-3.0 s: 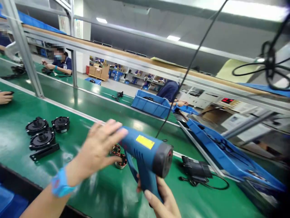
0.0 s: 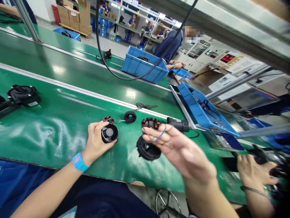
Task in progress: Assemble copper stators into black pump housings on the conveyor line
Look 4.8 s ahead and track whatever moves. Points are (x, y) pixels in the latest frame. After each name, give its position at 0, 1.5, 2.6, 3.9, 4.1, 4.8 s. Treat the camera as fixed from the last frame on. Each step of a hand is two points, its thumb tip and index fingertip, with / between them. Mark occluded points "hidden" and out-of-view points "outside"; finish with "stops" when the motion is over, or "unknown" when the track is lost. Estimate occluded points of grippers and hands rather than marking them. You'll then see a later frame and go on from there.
black pump housing: (109, 133) (102, 136) (105, 142) (86, 138) (84, 137) (86, 144)
copper-wound stator: (150, 124) (112, 161) (108, 142) (87, 138) (84, 138) (86, 143)
black end cap with power cord: (149, 148) (107, 176) (103, 176) (90, 166) (98, 176) (112, 149)
left hand: (114, 139)/(107, 124) (108, 141)/(97, 122) (113, 151)/(98, 126) unknown
right hand: (183, 150)/(159, 129) (114, 175)/(114, 169) (107, 155)/(113, 147) (108, 166)/(105, 155) (114, 161)/(110, 158) (122, 189)/(118, 135)

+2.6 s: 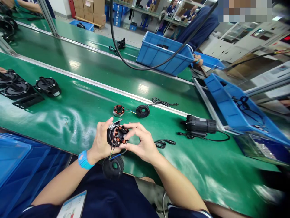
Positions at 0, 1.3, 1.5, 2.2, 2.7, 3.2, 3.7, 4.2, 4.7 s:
black pump housing: (116, 134) (98, 128) (96, 128) (98, 133) (103, 135) (102, 136) (100, 135) (101, 136) (102, 140)
copper-wound stator: (120, 135) (98, 129) (96, 129) (98, 134) (103, 135) (102, 136) (100, 134) (101, 135) hidden
black end cap with power cord: (113, 167) (101, 156) (108, 167) (122, 146) (126, 126) (125, 128) (122, 133) (113, 128) (101, 135)
right hand: (117, 147)/(124, 141) (118, 158)/(116, 147) (124, 154)/(120, 151) (133, 185)/(130, 129) (116, 134)/(124, 112) (117, 137)/(120, 118) (134, 128)/(117, 121) (119, 136)/(112, 122) (100, 156)/(106, 127)

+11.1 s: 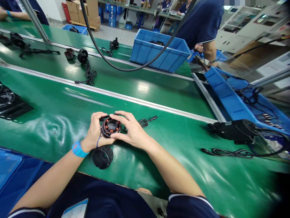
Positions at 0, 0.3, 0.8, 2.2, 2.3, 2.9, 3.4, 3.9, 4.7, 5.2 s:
black pump housing: (110, 127) (109, 127) (107, 124) (91, 128) (96, 132) (101, 139) (100, 135) (101, 141) (97, 142) (99, 141)
copper-wound stator: (112, 127) (110, 127) (106, 125) (87, 131) (93, 134) (99, 141) (95, 135) hidden hidden hidden
black end cap with power cord: (103, 157) (103, 157) (103, 157) (114, 145) (118, 134) (118, 128) (117, 134) (101, 136) (94, 143) (94, 141)
left hand: (114, 136)/(106, 114) (117, 138)/(102, 109) (115, 133)/(96, 106) (99, 132)/(87, 128) (104, 138)/(95, 138) (105, 149)/(96, 148) (96, 149)/(96, 144) (92, 152)/(97, 147) (100, 151)/(94, 120) (97, 147)/(112, 128)
right hand: (111, 137)/(110, 116) (106, 141)/(109, 119) (113, 147)/(113, 116) (116, 170)/(121, 125) (112, 148)/(125, 118) (114, 138)/(112, 120) (119, 124)/(106, 123) (100, 148)/(103, 127) (91, 158)/(91, 128) (97, 153)/(97, 128)

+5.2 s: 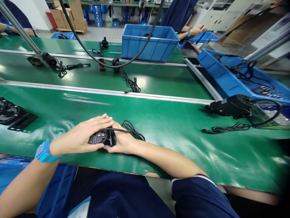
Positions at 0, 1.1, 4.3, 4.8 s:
black pump housing: (103, 138) (108, 138) hidden outside
left hand: (102, 142)/(113, 123) (109, 145)/(98, 137) unknown
right hand: (103, 148)/(99, 126) (117, 135)/(115, 129) unknown

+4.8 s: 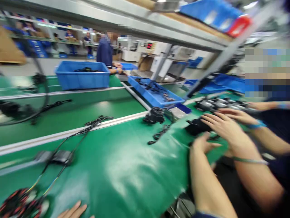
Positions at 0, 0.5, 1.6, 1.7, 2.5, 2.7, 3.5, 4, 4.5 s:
copper stator with wired black cap: hidden outside outside outside outside outside (3, 175) (17, 168) outside
copper stator with wired black cap: hidden outside outside outside (17, 179) (20, 179) (19, 187) stops

